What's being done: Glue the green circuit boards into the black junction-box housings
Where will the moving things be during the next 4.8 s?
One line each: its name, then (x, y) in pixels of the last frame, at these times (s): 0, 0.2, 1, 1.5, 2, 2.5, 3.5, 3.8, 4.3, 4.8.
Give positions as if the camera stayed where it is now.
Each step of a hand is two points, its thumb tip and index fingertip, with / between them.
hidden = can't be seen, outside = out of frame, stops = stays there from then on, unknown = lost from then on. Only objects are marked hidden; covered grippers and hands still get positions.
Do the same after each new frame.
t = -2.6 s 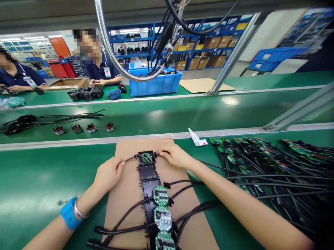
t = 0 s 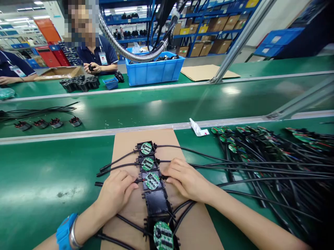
round green circuit board with black cables: (163, 236) (163, 236) (165, 244) (157, 205) (157, 202) stops
round green circuit board with black cables: hidden hidden outside outside outside (162, 240) (164, 244) stops
white glue tube: (198, 128) (198, 128) (198, 128) (198, 128) (198, 128) (198, 128) (158, 144) (153, 147) (147, 147) (148, 147)
left hand: (136, 183)/(135, 182) (134, 185)/(136, 181) (142, 230)/(145, 232) (137, 201)/(139, 201) (131, 249)/(138, 246) (129, 244)/(127, 247) (165, 165)/(161, 172) (155, 163)/(151, 172) (153, 163)/(155, 168) (162, 171)/(160, 167)
right hand: (169, 178)/(164, 178) (171, 181)/(163, 176) (173, 249)/(170, 236) (178, 195)/(174, 200) (192, 221)/(189, 229) (195, 219)/(195, 227) (159, 165)/(164, 150) (161, 164)/(164, 167) (163, 175)/(162, 162) (162, 171)/(166, 172)

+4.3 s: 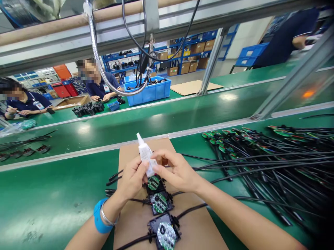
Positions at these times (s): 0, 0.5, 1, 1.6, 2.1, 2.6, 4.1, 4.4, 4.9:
white glue tube: (146, 155) (147, 155) (153, 154) (148, 146) (146, 149) (146, 149) (155, 153) (149, 161) (156, 163)
left hand: (147, 161)/(152, 168) (152, 163)/(155, 165) (159, 163)/(163, 167) (149, 178)/(151, 165) (149, 178)/(149, 167) (149, 178)/(150, 167) (146, 190)/(153, 180) stops
right hand: (154, 167)/(153, 159) (154, 166)/(158, 167) (155, 154)/(153, 158) (140, 146)/(146, 147) (137, 149)/(141, 150) (138, 149)/(141, 151) (141, 151)/(147, 153) (139, 160)/(143, 161) (144, 160)/(148, 162)

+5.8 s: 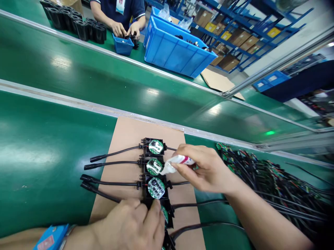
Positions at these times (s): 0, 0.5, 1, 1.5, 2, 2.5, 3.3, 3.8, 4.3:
white glue tube: (176, 162) (164, 183) (174, 184) (177, 184) (172, 228) (183, 236) outside outside outside
left hand: (155, 218)/(162, 208) (154, 228)/(161, 210) (154, 231)/(161, 210) (156, 241)/(163, 227) outside/(159, 246) outside/(161, 247) outside outside outside
right hand: (172, 164)/(171, 165) (163, 185)/(161, 185) (173, 186)/(170, 185) (177, 185)/(172, 185) (176, 230)/(166, 227) (187, 237)/(177, 233) outside outside outside

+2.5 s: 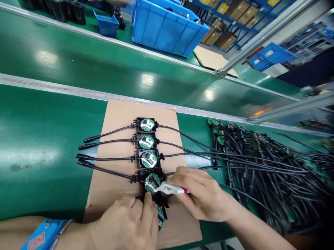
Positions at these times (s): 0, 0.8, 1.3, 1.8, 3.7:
white glue tube: (171, 189) (190, 203) (164, 233) (180, 234) (214, 114)
left hand: (148, 215)/(155, 203) outside/(162, 249) outside outside (123, 234)/(135, 223)
right hand: (175, 189)/(167, 187) (190, 199)/(184, 202) (169, 233)/(159, 234) (184, 234)/(174, 233) (217, 114)/(205, 119)

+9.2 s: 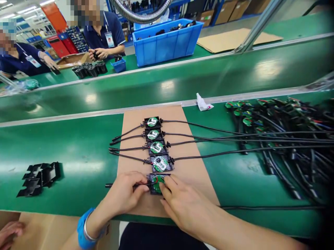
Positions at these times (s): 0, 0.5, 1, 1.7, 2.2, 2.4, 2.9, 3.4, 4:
left hand: (147, 185)/(148, 187) (145, 181)/(151, 182) (145, 185)/(148, 190) (155, 193)/(162, 189) (152, 195)/(163, 196) (152, 196)/(167, 190) (159, 200)/(171, 183) (162, 199)/(172, 187) (143, 163)/(147, 163)

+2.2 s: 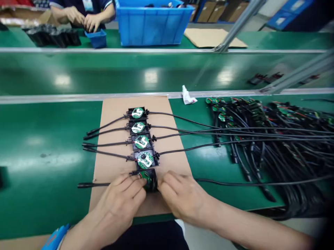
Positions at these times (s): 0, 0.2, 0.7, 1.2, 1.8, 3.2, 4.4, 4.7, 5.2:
round green circuit board with black cables: (145, 160) (145, 160) (145, 160) (145, 160) (152, 157) (155, 152) (150, 155) (147, 157) (146, 156)
left hand: (135, 196)/(146, 194) (134, 197)/(151, 188) (143, 199)/(155, 180) (146, 199)/(156, 184) (126, 162)/(130, 162) (63, 162)/(99, 150) (143, 166)/(156, 164) (142, 170)/(153, 165) (144, 175)/(153, 161)
right hand: (165, 188)/(163, 194) (163, 181)/(166, 191) (164, 184)/(161, 189) (166, 179)/(165, 191) (181, 166)/(170, 166) (157, 172)/(157, 176) (172, 163)/(167, 165) (165, 162)/(162, 167) (166, 164)/(160, 166)

